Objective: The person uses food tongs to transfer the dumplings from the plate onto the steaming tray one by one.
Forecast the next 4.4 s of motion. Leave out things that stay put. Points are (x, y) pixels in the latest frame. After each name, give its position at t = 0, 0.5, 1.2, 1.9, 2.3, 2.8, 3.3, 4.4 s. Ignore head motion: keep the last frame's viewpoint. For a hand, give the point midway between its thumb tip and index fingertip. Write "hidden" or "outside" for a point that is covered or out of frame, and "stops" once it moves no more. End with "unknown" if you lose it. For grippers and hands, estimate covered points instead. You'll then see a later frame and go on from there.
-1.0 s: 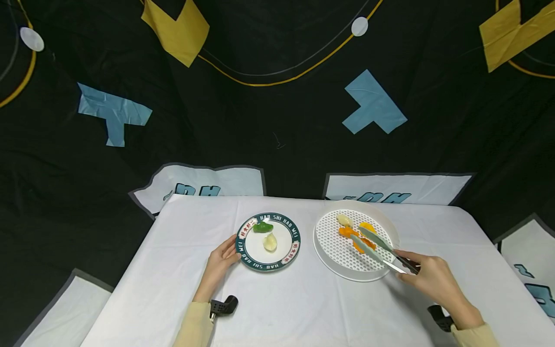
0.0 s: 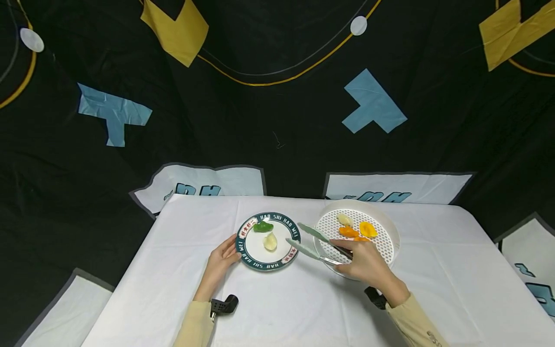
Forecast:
green-tipped metal food tongs: (324, 251) (300, 255) (294, 255) (295, 256) (299, 252) (312, 245) (334, 241) (362, 250)
pale white dumpling: (271, 242) (271, 242) (271, 242) (274, 242) (276, 236) (288, 228) (309, 224) (335, 231)
right hand: (326, 254) (300, 256) (292, 256) (291, 255) (296, 253) (311, 248) (332, 245) (356, 251)

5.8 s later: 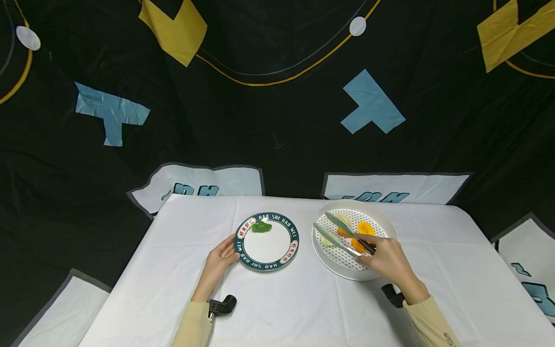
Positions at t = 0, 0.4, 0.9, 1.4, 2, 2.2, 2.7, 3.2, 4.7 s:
green-tipped metal food tongs: (352, 244) (336, 243) (307, 248) (293, 251) (287, 245) (287, 245) (289, 243) (293, 241) (361, 249)
green dumpling: (261, 227) (261, 227) (261, 227) (261, 227) (261, 227) (261, 227) (266, 224) (270, 222) (335, 225)
right hand: (348, 246) (333, 245) (305, 249) (289, 251) (283, 244) (282, 243) (283, 241) (292, 241) (359, 253)

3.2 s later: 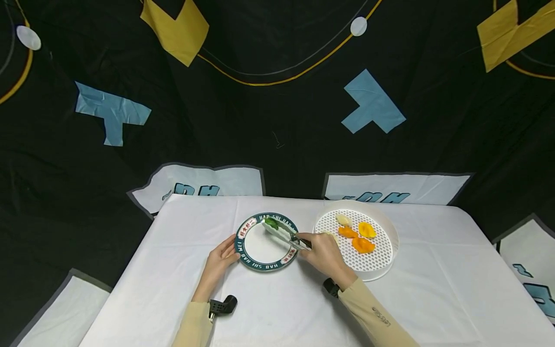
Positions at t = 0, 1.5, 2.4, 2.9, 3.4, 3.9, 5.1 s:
green-tipped metal food tongs: (294, 241) (362, 249) (378, 262) (378, 263) (371, 259) (350, 254) (303, 269)
green dumpling: (271, 223) (336, 225) (352, 241) (351, 246) stops
right hand: (292, 242) (360, 254) (377, 270) (375, 270) (367, 265) (346, 257) (296, 264)

